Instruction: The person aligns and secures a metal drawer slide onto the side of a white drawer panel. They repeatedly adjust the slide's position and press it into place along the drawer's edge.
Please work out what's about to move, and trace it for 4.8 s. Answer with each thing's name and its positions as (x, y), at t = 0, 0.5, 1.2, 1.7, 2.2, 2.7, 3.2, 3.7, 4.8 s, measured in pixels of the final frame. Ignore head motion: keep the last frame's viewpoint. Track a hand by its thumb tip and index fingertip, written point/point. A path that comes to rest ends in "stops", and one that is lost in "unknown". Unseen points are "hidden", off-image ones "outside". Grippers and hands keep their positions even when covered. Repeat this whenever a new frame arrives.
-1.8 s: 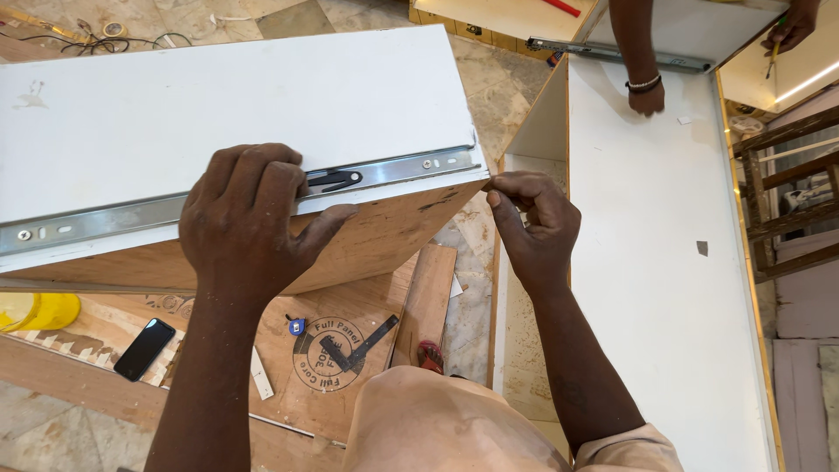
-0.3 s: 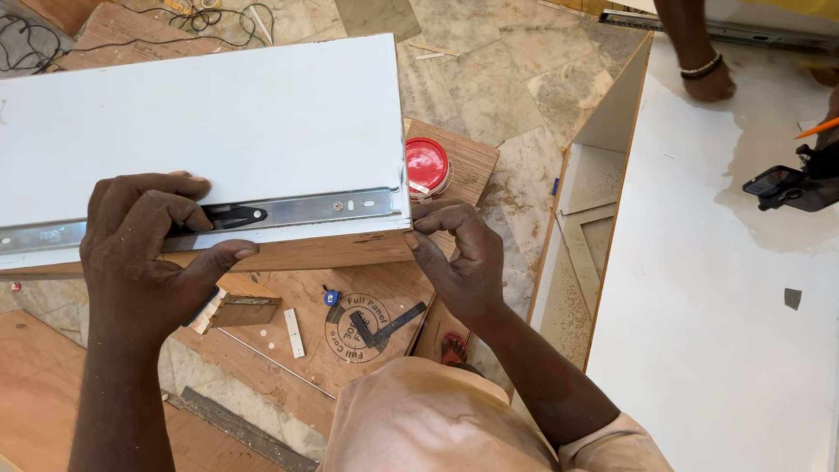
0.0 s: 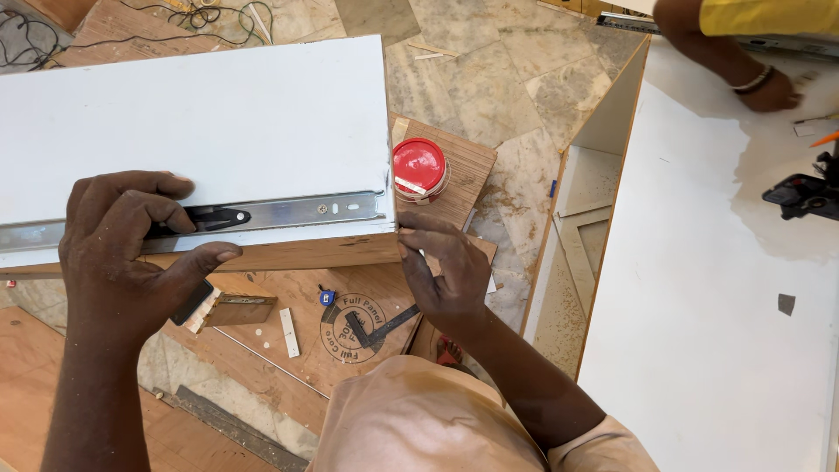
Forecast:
white plywood drawer with metal slide: (181, 147) (172, 152) (152, 165) (149, 167) (143, 172) (145, 173) (142, 177) (142, 179) (141, 191)
left hand: (240, 252)/(182, 231) (240, 254)/(187, 232) (385, 249)/(362, 199) (384, 249)/(366, 196) (361, 249)/(362, 192) (366, 249)/(363, 189) (370, 249)/(360, 191) (367, 242)/(356, 194) (384, 229)/(375, 203)

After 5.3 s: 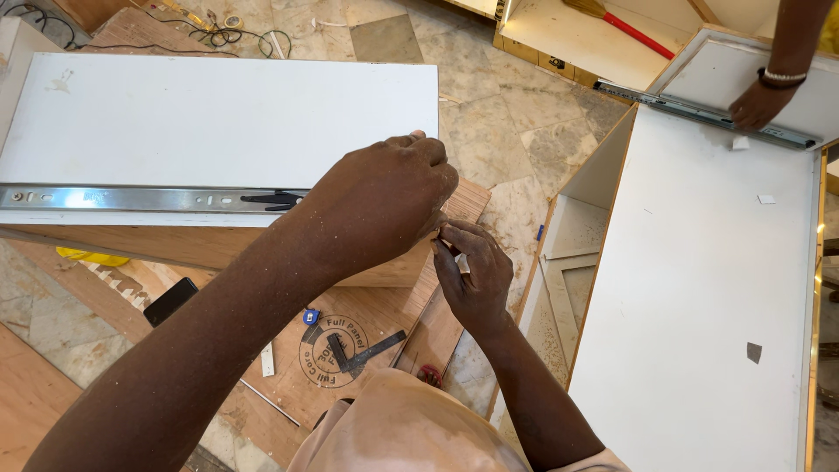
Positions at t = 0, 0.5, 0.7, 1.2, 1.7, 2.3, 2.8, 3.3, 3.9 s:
white plywood drawer with metal slide: (220, 155) (216, 153) (209, 155) (211, 157) (208, 161) (215, 174) (208, 175) (155, 189) (157, 197)
left hand: (432, 205)/(427, 190) (422, 213)/(419, 196) (420, 221)/(420, 198) (425, 228)/(428, 194) (431, 228)/(431, 190) (330, 231)/(330, 218) (142, 231)/(129, 215) (42, 223)/(4, 218) (53, 211)/(29, 206)
right hand: (437, 243)/(447, 230) (436, 241)/(449, 224) (434, 242)/(447, 226) (442, 238)/(456, 218) (448, 235)/(460, 206) (440, 241)/(448, 219) (362, 231)/(355, 210) (204, 231)/(171, 206) (208, 211)/(202, 216)

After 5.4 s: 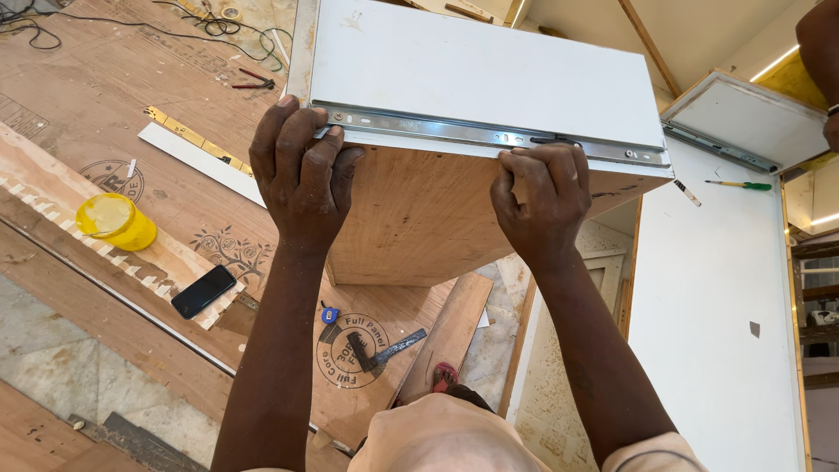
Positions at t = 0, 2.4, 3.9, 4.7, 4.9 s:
white plywood drawer with metal slide: (472, 138) (443, 175) (466, 134) stops
right hand: (508, 158)/(509, 166) (523, 154)/(514, 150) (531, 98)/(539, 109) (502, 139)/(516, 144) (546, 105)/(554, 115)

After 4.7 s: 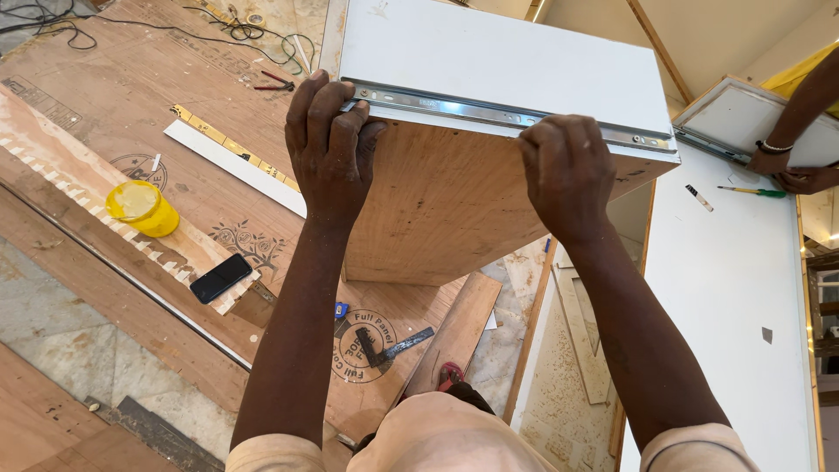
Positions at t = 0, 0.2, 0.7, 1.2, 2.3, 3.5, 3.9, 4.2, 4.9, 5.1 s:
left hand: (385, 121)/(366, 111) (385, 120)/(366, 112) (460, 137)/(454, 139) (503, 137)/(498, 143) (501, 148)/(494, 142) (484, 143)/(471, 169) (480, 141)/(470, 170) (487, 142)/(473, 170) (484, 140)/(474, 170) (480, 141)/(472, 170)
right hand: (524, 133)/(538, 139) (568, 102)/(576, 112) (533, 84)/(538, 88) (534, 86)/(540, 90) (542, 91)/(545, 101) (534, 92)/(542, 107) stops

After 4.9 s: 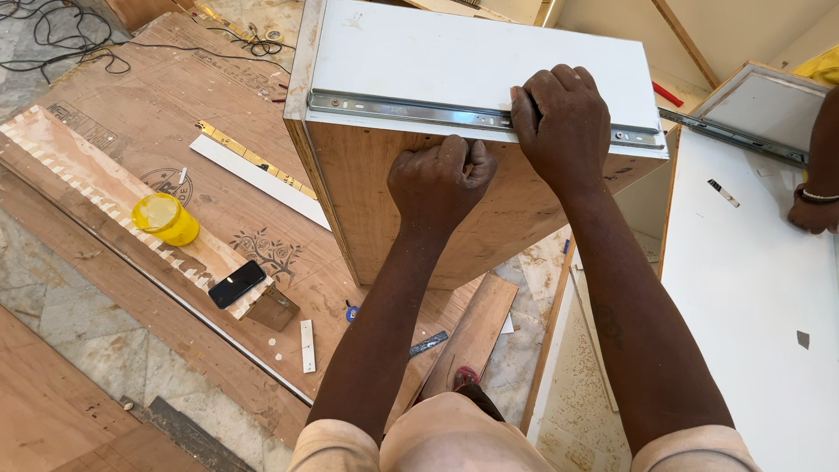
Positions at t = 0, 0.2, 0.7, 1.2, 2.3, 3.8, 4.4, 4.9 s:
white plywood drawer with metal slide: (469, 128) (470, 129) (471, 130) (471, 128) (469, 138) (462, 163) (466, 191) (465, 181)
left hand: (471, 140)/(461, 169) (467, 141)/(460, 170) (473, 140)/(461, 168) (470, 139)/(461, 167) (480, 141)/(476, 154) (486, 143)/(479, 147) (479, 139)/(478, 129) (473, 136)/(477, 125)
right hand: (516, 88)/(533, 102) (516, 88)/(532, 102) (517, 90)/(533, 103) (516, 87)/(532, 99) (520, 92)/(535, 106) (523, 106)/(533, 116) unknown

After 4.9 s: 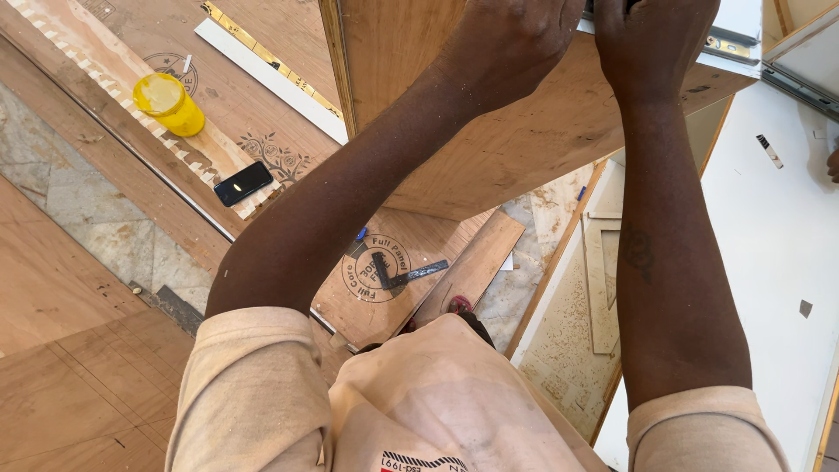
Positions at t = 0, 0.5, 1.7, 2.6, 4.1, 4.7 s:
white plywood drawer with metal slide: (518, 72) (545, 32) (562, 14) (563, 8) (552, 5) (571, 6)
left hand: (542, 10)/outside (477, 13)/outside (566, 14)/(550, 31) (570, 11)/(560, 14) (560, 19)/(560, 16) (561, 30)/(578, 10)
right hand: outside/(631, 1) outside/(638, 3) outside outside outside outside

